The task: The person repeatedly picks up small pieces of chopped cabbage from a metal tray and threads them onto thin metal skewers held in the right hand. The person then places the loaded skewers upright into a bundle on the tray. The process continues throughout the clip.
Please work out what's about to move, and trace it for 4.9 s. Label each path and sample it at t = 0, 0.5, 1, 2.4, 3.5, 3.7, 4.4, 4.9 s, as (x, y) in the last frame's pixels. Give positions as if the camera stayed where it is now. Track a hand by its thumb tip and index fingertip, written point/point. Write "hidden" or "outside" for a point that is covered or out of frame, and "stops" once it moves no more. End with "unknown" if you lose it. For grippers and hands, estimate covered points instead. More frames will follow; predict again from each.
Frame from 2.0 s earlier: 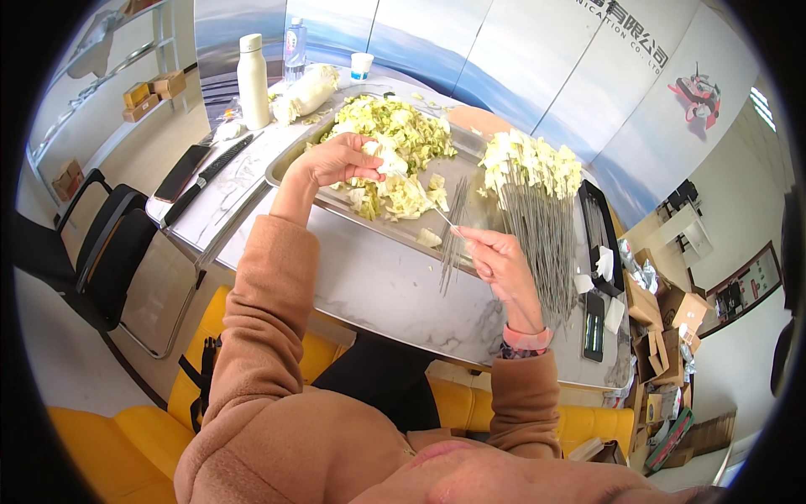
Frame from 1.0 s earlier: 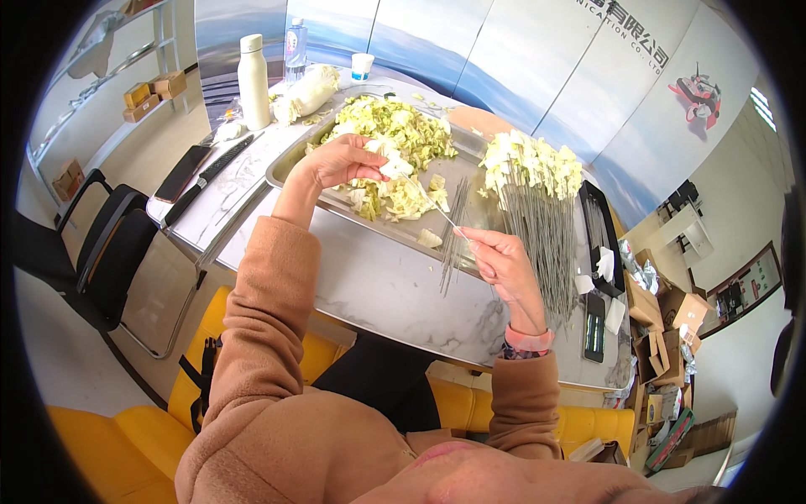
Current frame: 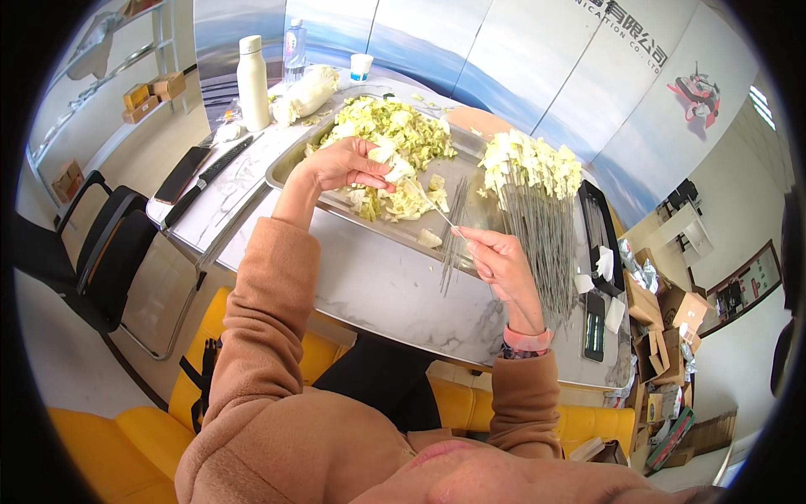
small bunch of pale cabbage pieces: (395, 165) (401, 162) (401, 160) (404, 157) (415, 161) (417, 162) (425, 166) (430, 171)
left hand: (385, 166)/(390, 163) (383, 153)/(386, 155) (386, 151)/(388, 156) (387, 148)/(391, 150) (395, 145)/(399, 155) (405, 152)/(408, 157) (417, 158)/(412, 152) (429, 168)/(427, 165)

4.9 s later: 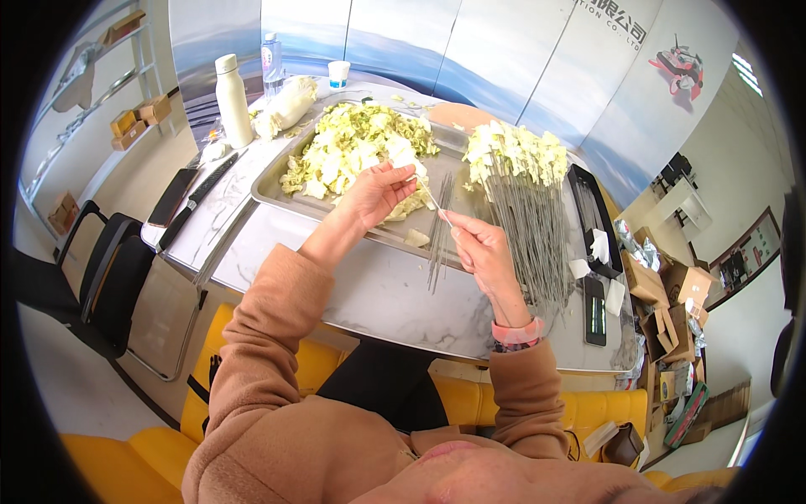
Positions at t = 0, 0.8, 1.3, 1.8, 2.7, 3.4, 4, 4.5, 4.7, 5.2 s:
thin metal skewer: (448, 223) (454, 221) (451, 221) (446, 219) (544, 208) (542, 211) hidden hidden hidden hidden
thin metal skewer: hidden hidden hidden hidden hidden hidden hidden hidden (475, 261) (506, 264)
small bunch of pale cabbage pieces: (412, 170) (423, 173) (421, 177) (417, 170) (532, 132) (531, 146) hidden hidden hidden hidden
left hand: (409, 168)/(407, 165) (424, 181)/(423, 174) (407, 162)/(409, 156) (415, 172)/(416, 168) (410, 176)/(413, 169) (407, 181)/(412, 176) (400, 177)/(403, 173) (391, 173)/(395, 168) (387, 172)/(391, 168) (383, 183)/(390, 169)
right hand: (455, 232)/(444, 214) (458, 228)/(447, 210) (457, 228)/(444, 211) (454, 240)/(448, 220) (550, 245)/(549, 241) (550, 234)/(555, 231) (474, 248)/(483, 248) (474, 241)/(481, 246) (466, 241)/(470, 248) (492, 251)/(490, 252)

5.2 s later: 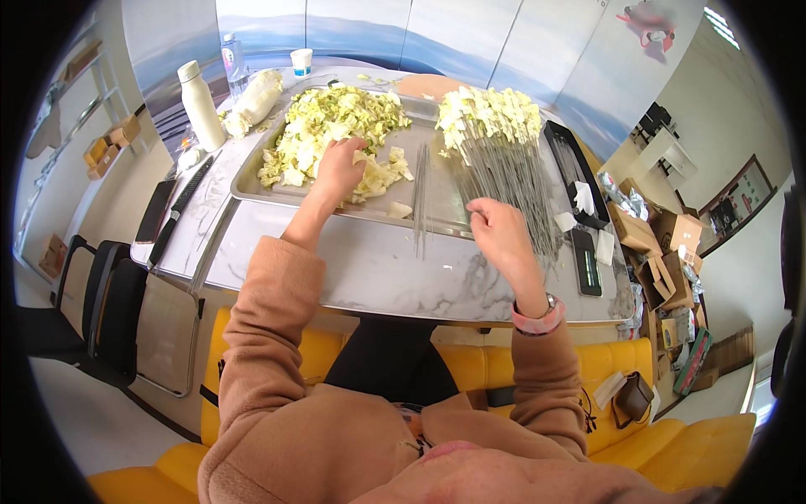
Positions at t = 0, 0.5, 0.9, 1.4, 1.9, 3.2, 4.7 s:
thin metal skewer: (491, 224) (438, 214) (437, 213) (438, 215) hidden (441, 207) (435, 211)
small bunch of pale cabbage pieces: hidden hidden hidden hidden hidden (404, 113) (397, 140)
left hand: (360, 161)/(365, 146) (337, 134)/(336, 122) (316, 113)/(326, 108) (307, 122)/(311, 132) (319, 154)/(313, 146) (395, 94)/(388, 92) (406, 153)/(381, 125)
right hand: (475, 214)/(474, 214) (414, 177)/(408, 179) (420, 177)/(411, 176) (421, 176)/(411, 179) unknown

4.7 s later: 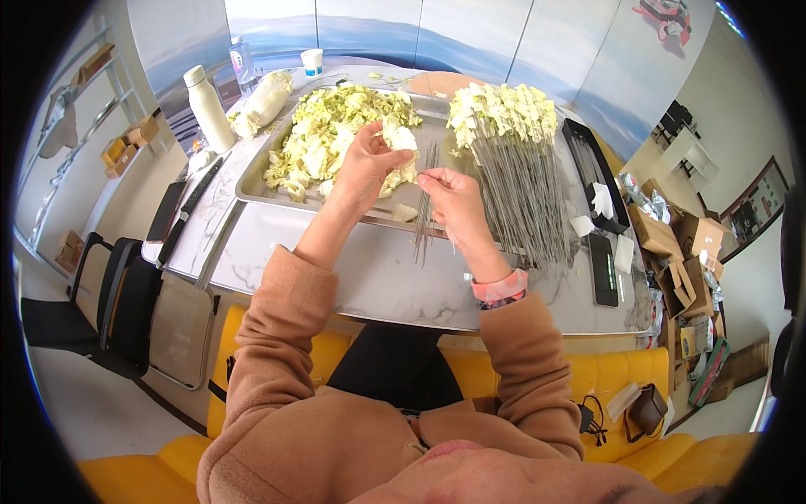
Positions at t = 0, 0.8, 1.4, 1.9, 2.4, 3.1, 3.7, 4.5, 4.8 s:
thin metal skewer: (440, 214) (458, 214) (436, 208) (435, 210) (437, 207) (434, 208) (435, 207) (436, 204) (440, 198)
small bunch of pale cabbage pieces: (399, 140) (356, 129) (343, 124) (350, 126) (357, 122) (353, 123) (351, 123) (357, 124) (346, 118)
left hand: (408, 153)/(385, 125) (365, 139)/(340, 120) (351, 130)/(329, 116) (359, 135)/(336, 118) (356, 132)/(341, 118) (352, 131)/(339, 119) (346, 128)/(337, 123) (347, 129)/(344, 122) (342, 124)/(335, 116)
right hand: (420, 179)/(419, 179) (438, 190)/(423, 175) (431, 209)/(416, 199) (432, 209)/(415, 202) (433, 206)/(418, 202) (434, 205)/(416, 204) (438, 206)/(419, 206) (439, 201)/(421, 203) (445, 199)/(424, 202)

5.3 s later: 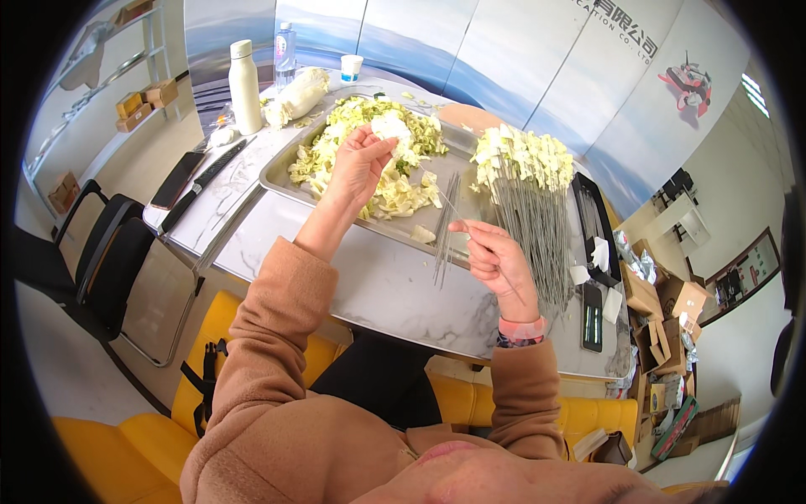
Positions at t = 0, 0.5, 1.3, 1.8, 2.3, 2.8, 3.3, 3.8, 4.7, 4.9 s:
small bunch of pale cabbage pieces: (390, 130) (394, 129) (399, 138) (402, 140) (402, 137) (402, 137) (405, 139) (409, 143) (412, 151) (418, 158)
left hand: (391, 140)/(377, 127) (397, 143)/(390, 125) (391, 143)/(389, 139) (394, 146)/(391, 145) (387, 136)/(393, 134) (389, 135)/(391, 135) (392, 137)/(393, 138) (394, 135)/(394, 140) (398, 143)/(400, 147) (406, 147)/(407, 152)

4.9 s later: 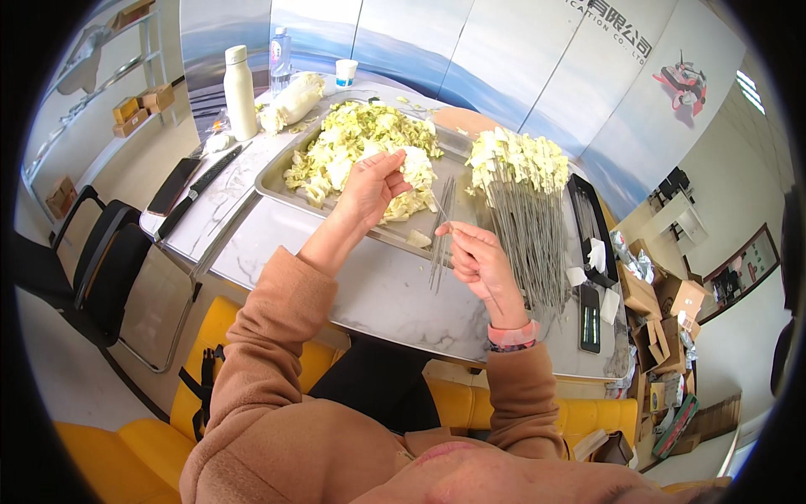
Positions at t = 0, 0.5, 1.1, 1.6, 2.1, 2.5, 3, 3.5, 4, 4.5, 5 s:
left hand: (401, 152)/(401, 157) (383, 137)/(396, 144) (387, 140)/(403, 148) (385, 139)/(403, 144) (387, 145)/(401, 147) (394, 148)/(404, 150) (424, 171)/(428, 165) (430, 182)/(438, 181) (427, 170)/(432, 174) (434, 175)/(445, 175) (430, 171)/(436, 175)

